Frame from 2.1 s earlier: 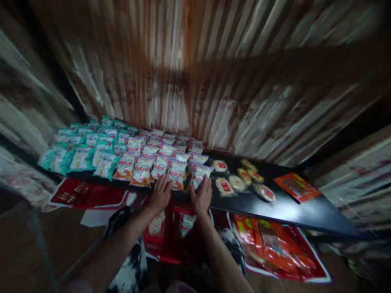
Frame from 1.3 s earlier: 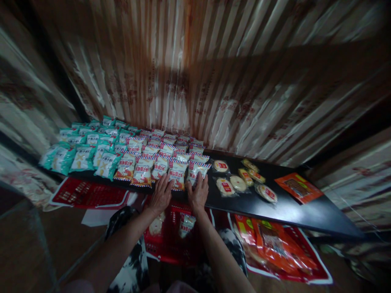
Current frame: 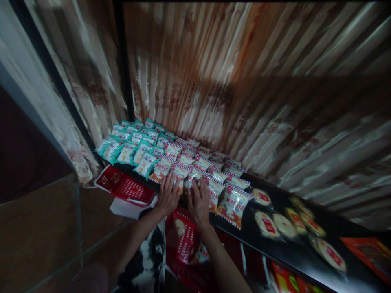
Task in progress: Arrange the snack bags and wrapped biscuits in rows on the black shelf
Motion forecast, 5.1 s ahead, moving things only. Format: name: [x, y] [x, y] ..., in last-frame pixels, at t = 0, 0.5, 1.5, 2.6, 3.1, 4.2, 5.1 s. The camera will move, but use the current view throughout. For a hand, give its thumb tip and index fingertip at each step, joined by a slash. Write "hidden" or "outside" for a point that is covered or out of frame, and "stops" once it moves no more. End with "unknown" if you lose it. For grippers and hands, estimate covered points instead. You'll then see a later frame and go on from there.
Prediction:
teal and white snack bag: [126, 154] [126, 154] [126, 154] [126, 154] [126, 154] [126, 154] [131, 148]
left hand: [178, 192]/[180, 180] [180, 194]/[185, 182] [169, 185]/[175, 175] [144, 172]/[149, 162] [139, 170]/[143, 159] [117, 153]/[118, 144] [117, 152]/[119, 143]
right hand: [191, 193]/[193, 181] [186, 196]/[188, 184] [174, 185]/[175, 172] [147, 172]/[149, 163] [144, 172]/[148, 163] [131, 165]/[133, 155] [117, 152]/[121, 145]

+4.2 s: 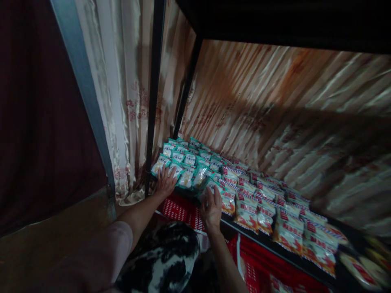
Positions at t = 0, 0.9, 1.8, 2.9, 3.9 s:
left hand: [176, 178]/[176, 169] [175, 178]/[176, 167] [169, 170]/[170, 162] [174, 168]/[176, 160] [174, 165]/[174, 159]
right hand: [206, 199]/[207, 187] [178, 178]/[179, 171] [175, 173]/[177, 164] [178, 156]/[178, 151] [171, 145]/[170, 143]

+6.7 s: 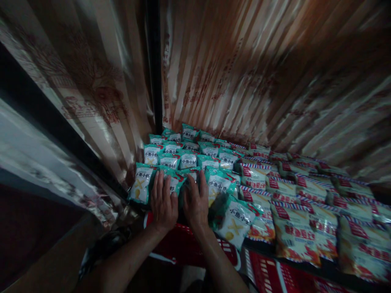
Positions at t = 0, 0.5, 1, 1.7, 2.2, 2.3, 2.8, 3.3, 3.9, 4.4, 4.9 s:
teal and white snack bag: [235, 221] [235, 221] [235, 221] [235, 221] [238, 226] [237, 222] [243, 227] [228, 218] [219, 206] [211, 198] [210, 200]
teal and white snack bag: [218, 188] [218, 188] [218, 188] [218, 188] [215, 188] [217, 190] [222, 191] [220, 188] [220, 188] [215, 181] [215, 181]
teal and white snack bag: [191, 186] [191, 185] [196, 182] [192, 186] [193, 190] [190, 189] [191, 193] [191, 193] [188, 192] stops
left hand: [174, 193]/[171, 176] [175, 192]/[172, 178] [179, 190]/[174, 175] [183, 192]/[176, 176] [195, 201]/[198, 184] [206, 211]/[212, 194] [240, 242]/[248, 216] [230, 237]/[241, 215] [212, 220]/[220, 203] [208, 219]/[217, 199] [215, 222]/[215, 199]
right hand: [188, 188]/[188, 175] [187, 187]/[186, 175] [188, 187]/[187, 174] [190, 189]/[192, 173] [232, 181]/[228, 171] [240, 182]/[236, 173] [259, 226]/[257, 212] [242, 222]/[245, 208] [223, 209]/[226, 194] [226, 191]/[225, 178] [225, 194]/[227, 179]

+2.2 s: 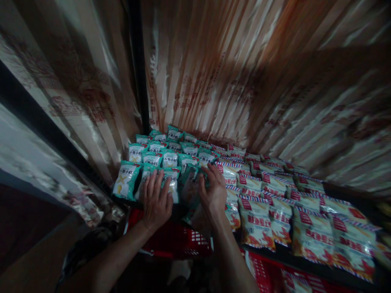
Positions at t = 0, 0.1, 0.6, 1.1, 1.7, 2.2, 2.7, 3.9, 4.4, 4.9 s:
teal and white snack bag: [205, 213] [204, 210] [211, 215] [200, 208] [192, 197] [186, 191] [186, 193] stops
teal and white snack bag: [191, 183] [192, 185] [195, 184] [190, 181] [190, 181] [188, 175] stops
left hand: [170, 193]/[172, 177] [178, 201]/[184, 186] [207, 228]/[214, 205] [198, 224]/[207, 203] [184, 210]/[191, 194] [181, 209]/[188, 191] [187, 212]/[188, 192] stops
right hand: [202, 175]/[201, 167] [209, 176]/[207, 169] [220, 213]/[221, 201] [209, 211]/[214, 199] [192, 199]/[197, 186] [197, 184]/[198, 173] [197, 186]/[201, 175] [200, 190]/[206, 179] stops

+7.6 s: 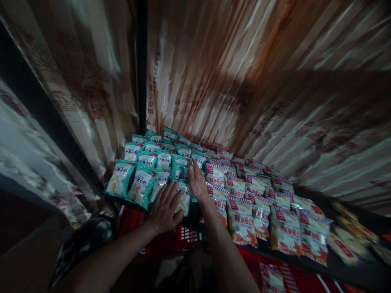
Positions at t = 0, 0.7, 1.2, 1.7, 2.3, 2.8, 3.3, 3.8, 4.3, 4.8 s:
left hand: [182, 210]/[184, 192] [182, 210]/[184, 191] [182, 210]/[184, 191] [183, 210]/[184, 191] [183, 210]/[184, 191] [182, 209]/[184, 192] [182, 212]/[187, 196] [193, 221]/[200, 207] [215, 243]/[225, 229] [224, 231]/[227, 216]
right hand: [191, 167]/[192, 160] [201, 155]/[197, 149] [197, 155]/[195, 149] [197, 155]/[194, 153] [197, 152]/[191, 142] [195, 154]/[190, 147] [212, 179]/[205, 171] [253, 231]/[244, 216] [256, 250]/[248, 235] [249, 244]/[240, 231]

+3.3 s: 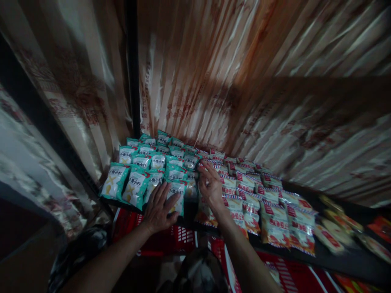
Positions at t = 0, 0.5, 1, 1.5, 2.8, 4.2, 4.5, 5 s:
left hand: [176, 210]/[180, 194] [186, 217]/[191, 202] [207, 238]/[216, 223] [216, 226]/[217, 211] [213, 218]/[203, 199] [182, 197]/[178, 185] stops
right hand: [203, 176]/[197, 170] [241, 223]/[233, 210] [246, 242]/[238, 229] [239, 237]/[231, 225] [232, 228]/[233, 214] [195, 194]/[192, 184] [193, 190]/[191, 180] [192, 186]/[190, 177]

